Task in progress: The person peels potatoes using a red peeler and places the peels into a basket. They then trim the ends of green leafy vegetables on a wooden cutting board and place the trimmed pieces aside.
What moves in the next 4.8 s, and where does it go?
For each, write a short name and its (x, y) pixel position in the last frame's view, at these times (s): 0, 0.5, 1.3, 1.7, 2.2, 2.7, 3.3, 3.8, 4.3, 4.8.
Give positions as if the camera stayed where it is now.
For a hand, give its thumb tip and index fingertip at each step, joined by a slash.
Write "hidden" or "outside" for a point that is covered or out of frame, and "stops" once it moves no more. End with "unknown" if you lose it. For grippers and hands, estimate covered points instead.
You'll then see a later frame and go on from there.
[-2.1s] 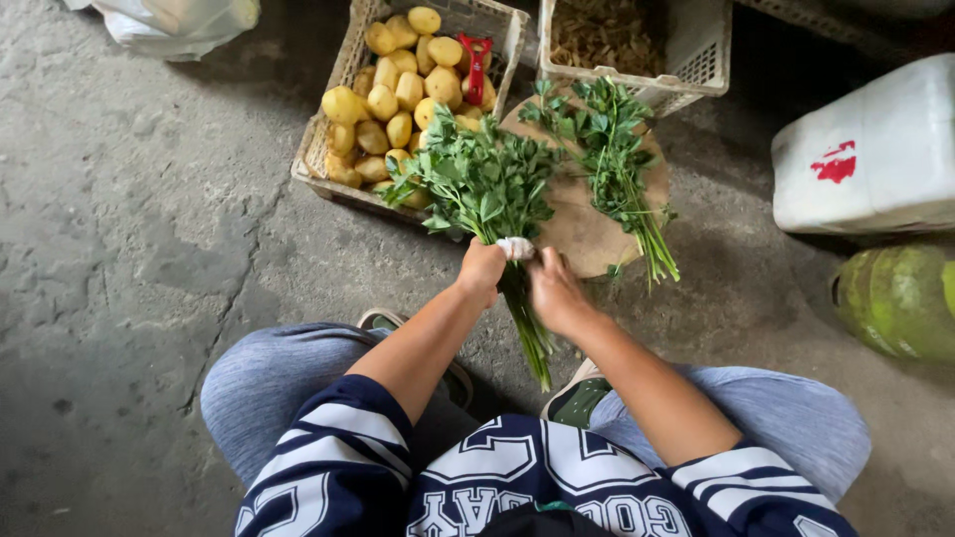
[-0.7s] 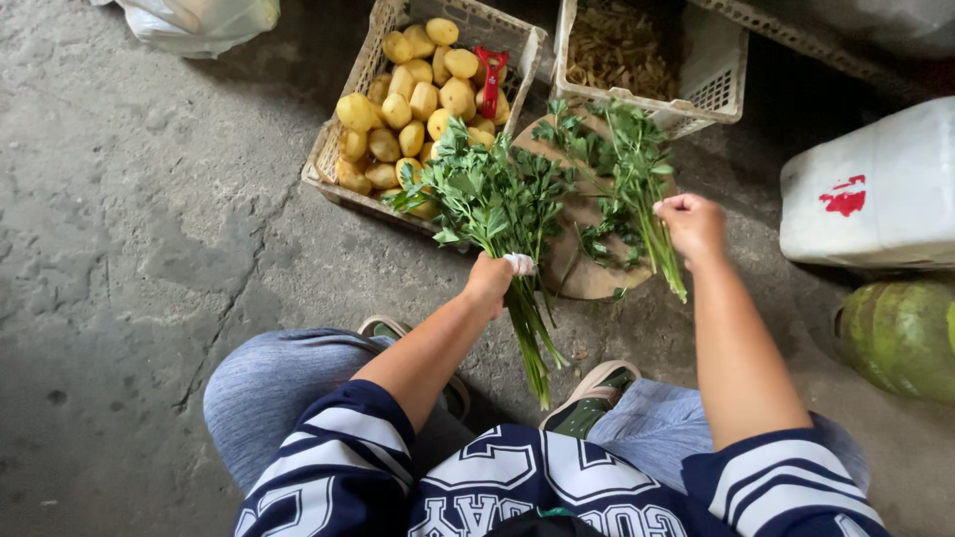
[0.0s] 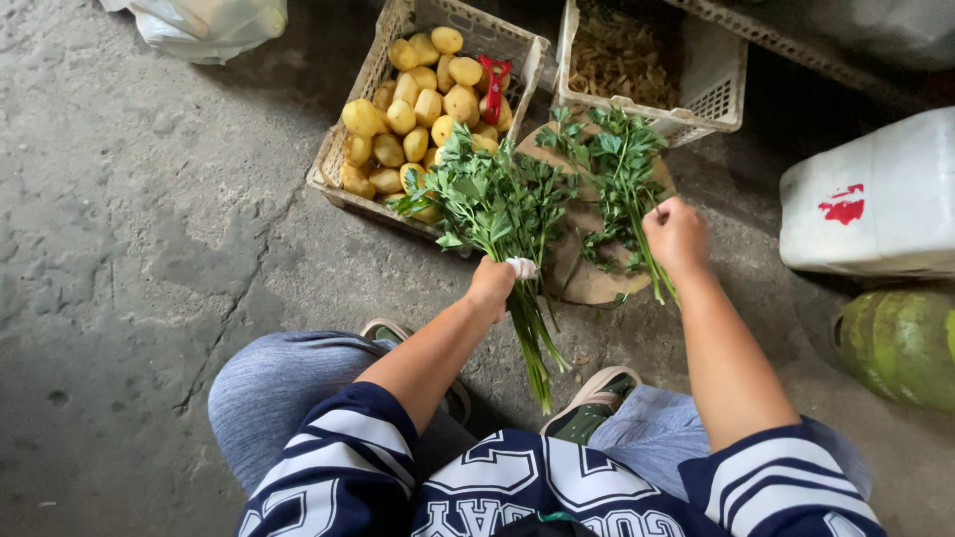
long-stemmed celery bunch: (506, 251) (505, 251) (511, 244) (503, 244) (491, 245) (482, 237) (477, 215) (286, 160) (244, 151) (324, 154)
short leafy celery bunch: (630, 182) (644, 184) (656, 172) (627, 179) (559, 214) (558, 211) (712, 195) (751, 156) (390, 140) (408, 175)
forked celery stalk: hidden hidden (650, 225) (650, 225) (650, 225) (650, 225) (650, 225) (650, 225) (650, 225) (608, 171)
left hand: (521, 266)/(528, 261) (516, 269)/(521, 265) (521, 259)/(526, 254) (514, 261)/(519, 253) (508, 261)/(514, 254) (502, 245)/(508, 240) (496, 210)/(502, 211) (310, 176)/(307, 159) (275, 168)/(273, 147) (340, 176)/(351, 153)
right hand: (650, 212)/(659, 213) (652, 224)/(668, 223) (668, 211)/(669, 200) (629, 240)/(629, 227) (537, 280)/(577, 250) (546, 264)/(574, 244) (727, 213)/(719, 213) (770, 187)/(762, 176) (415, 181)/(425, 155) (554, 163)/(565, 149)

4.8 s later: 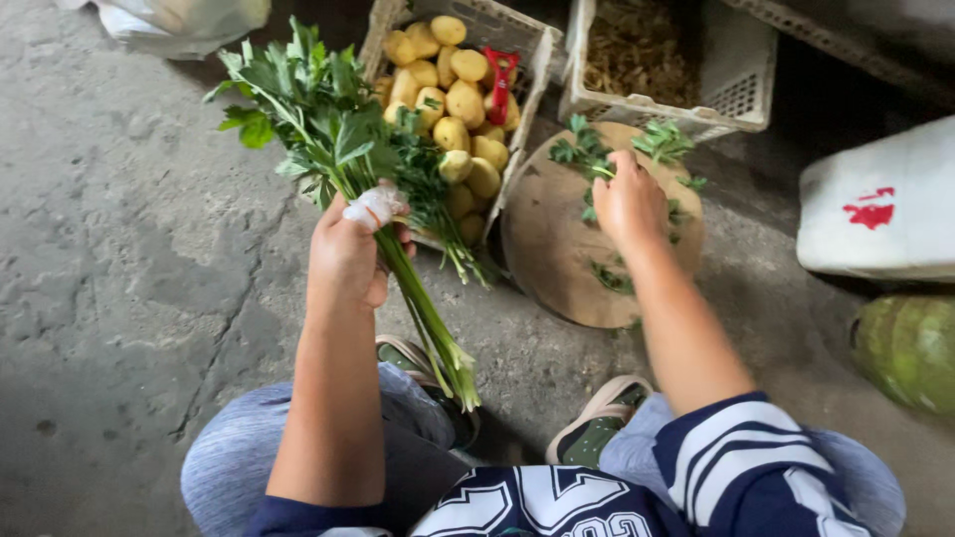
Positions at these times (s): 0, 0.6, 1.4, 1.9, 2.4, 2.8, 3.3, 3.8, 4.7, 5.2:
long-stemmed celery bunch: (355, 186) (504, 223) (551, 242) (264, 191) (331, 175) (351, 183) (358, 181) (410, 172) (436, 191) (414, 195)
forked celery stalk: (642, 172) (650, 220) (757, 155) (743, 53) (474, 148) hidden hidden hidden hidden hidden
left hand: (374, 210)/(385, 183) (522, 234)/(528, 225) (579, 260)/(573, 239) (305, 207)/(295, 167) (360, 203)/(362, 153) (371, 212)/(379, 180) (389, 204)/(388, 180) (409, 177)/(430, 165) (451, 200)/(459, 175) (433, 199)/(434, 181)
right hand: (598, 178)/(610, 162) (671, 285)/(692, 272) (829, 278)/(834, 264) (817, 165)/(818, 120) (491, 215)/(503, 195) (633, 202)/(624, 193) (676, 222)/(674, 212) (750, 273)/(757, 267) (658, 268)/(667, 259) (658, 269)/(664, 269)

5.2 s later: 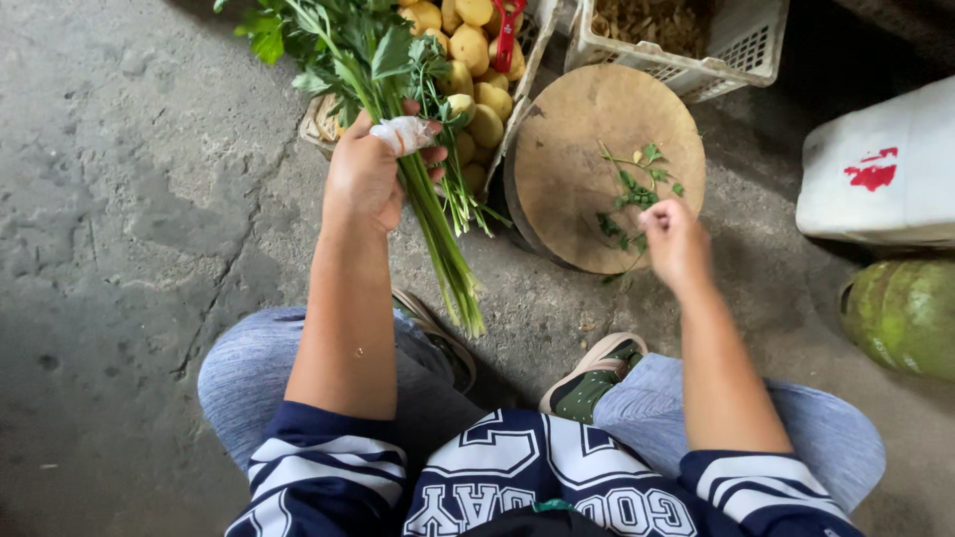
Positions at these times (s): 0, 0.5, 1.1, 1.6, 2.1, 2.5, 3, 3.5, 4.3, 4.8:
long-stemmed celery bunch: (388, 119) (382, 119) (406, 99) (436, 98) outside outside outside outside (208, 8) (208, 8)
small loose celery sprigs: (633, 201) (622, 225) (642, 209) (608, 241) stops
left hand: (408, 125)/(410, 106) (411, 127)/(404, 110) (422, 102)/(420, 90) (445, 94)/(429, 81) (289, 91)/(281, 71) (241, 56)/(241, 49) (233, 45)/(229, 42) (226, 39)/(218, 32) (323, 63)/(312, 44) (446, 90)/(455, 68)
right hand: (643, 216)/(649, 217) (608, 173)/(621, 172) (596, 222)/(607, 197) (474, 170)/(464, 142) outside outside outside outside outside (669, 184)/(667, 177)

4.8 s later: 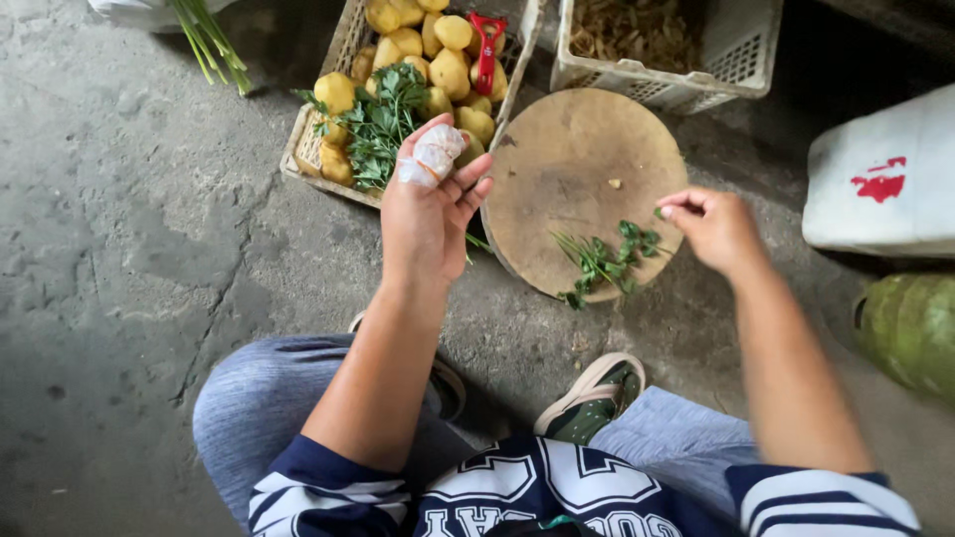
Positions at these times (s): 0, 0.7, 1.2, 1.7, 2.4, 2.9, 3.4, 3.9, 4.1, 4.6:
short leafy celery bunch: (382, 131) (382, 131) (382, 131) (412, 140) (389, 133) (445, 90) (588, 174) (629, 182) (680, 167) (634, 204)
small loose celery sprigs: (607, 260) (607, 260) (607, 260) (587, 253) (594, 261) (658, 230) hidden hidden hidden hidden
left hand: (431, 144)/(441, 117) (396, 174)/(402, 151) (347, 179)/(350, 163) (431, 191)/(411, 198) (402, 174)/(387, 182) (459, 135)/(467, 143) (613, 204)/(633, 215) (645, 206)/(667, 236) (665, 225)/(668, 234) (707, 270)/(706, 178)
right hand: (668, 209)/(666, 201) (673, 267)/(685, 263) (679, 258)/(685, 254) (572, 264)/(592, 226) (602, 239)/(599, 234) (673, 190)/(677, 189) (642, 288)/(632, 275) (673, 261)/(680, 243) (767, 177)/(743, 175) (712, 205)/(696, 165)

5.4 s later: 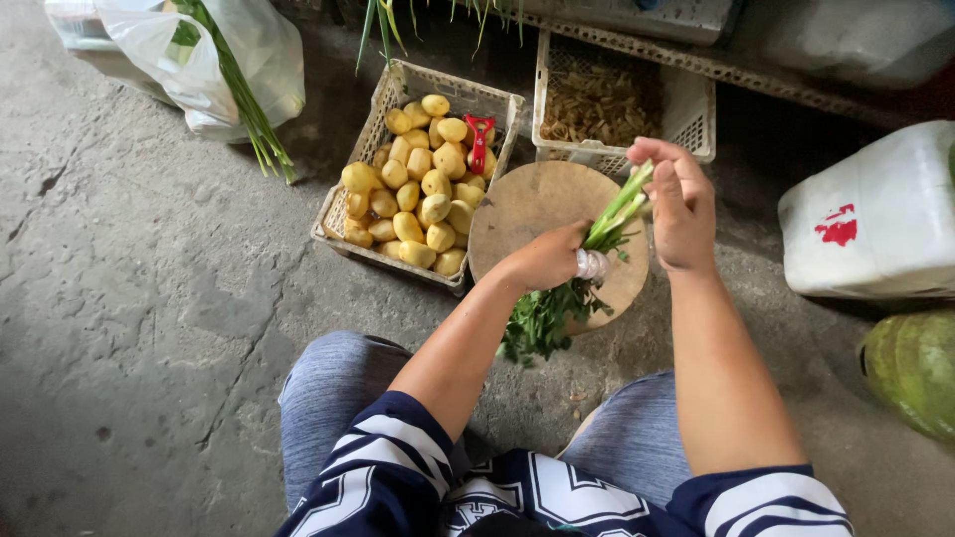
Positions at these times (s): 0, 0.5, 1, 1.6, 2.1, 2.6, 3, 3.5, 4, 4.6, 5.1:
short leafy celery bunch: (579, 268) (577, 281) (570, 287) (570, 269) (569, 270) (570, 270) (568, 267) (565, 266) (556, 264) (564, 270) (564, 270)
left hand: (612, 266)/(602, 236) (617, 270)/(608, 250) (612, 261)/(605, 254) (589, 245)/(603, 235) (590, 242)/(601, 230) (581, 229)/(586, 216) (578, 230)/(581, 207) (557, 215)/(574, 205) (538, 201)/(549, 196) (555, 201)/(577, 200) (562, 206)/(572, 206)
right hand: (658, 165)/(629, 161) (630, 169)/(617, 184) (613, 176)/(594, 203) (597, 231)/(601, 228) (595, 223)/(599, 210) (605, 209)/(599, 203) (615, 195)/(605, 203) (664, 196)/(646, 200) (590, 215)/(605, 202) (588, 204)/(581, 209) (567, 220)/(562, 209)

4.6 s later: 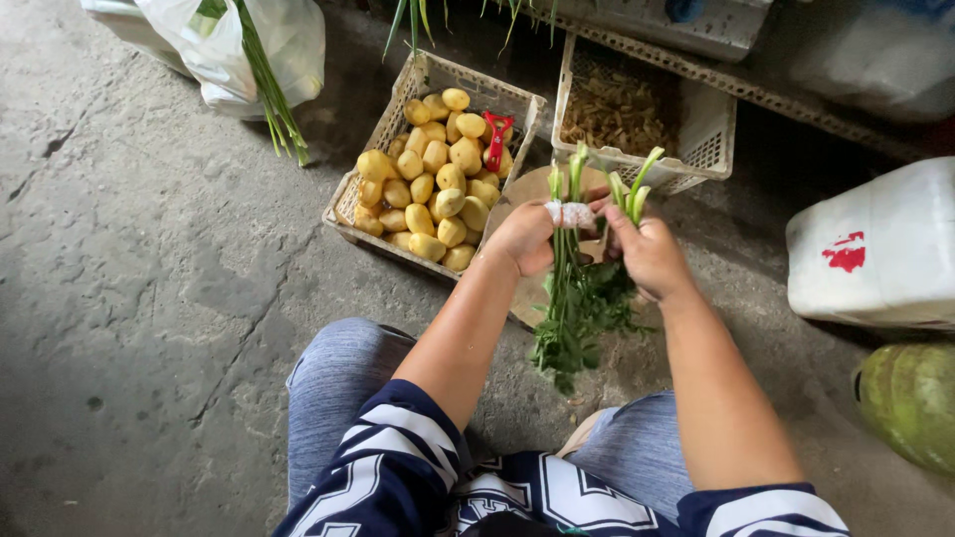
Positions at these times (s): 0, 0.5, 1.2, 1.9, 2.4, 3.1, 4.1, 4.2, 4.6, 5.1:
short leafy celery bunch: (579, 272) (579, 272) (584, 274) (579, 279) (583, 279) (607, 270) (592, 290) (594, 292) (592, 293) (500, 266)
left hand: (575, 202)/(597, 202) (581, 208)/(591, 208) (592, 228)/(600, 233) (586, 205)/(599, 203) (580, 237)/(599, 207) (654, 172)/(660, 146) (611, 259)/(625, 250) (615, 264)/(628, 254) (616, 254)/(630, 247) (516, 238)/(537, 228)
right hand: (608, 207)/(599, 212) (586, 221)/(582, 210) (600, 212)/(587, 205) (576, 233)/(570, 220) (574, 246)/(571, 240) (584, 225)/(588, 213) (644, 227)/(650, 199) (648, 223)/(651, 203) (654, 219)/(650, 202) (676, 212)/(669, 211)

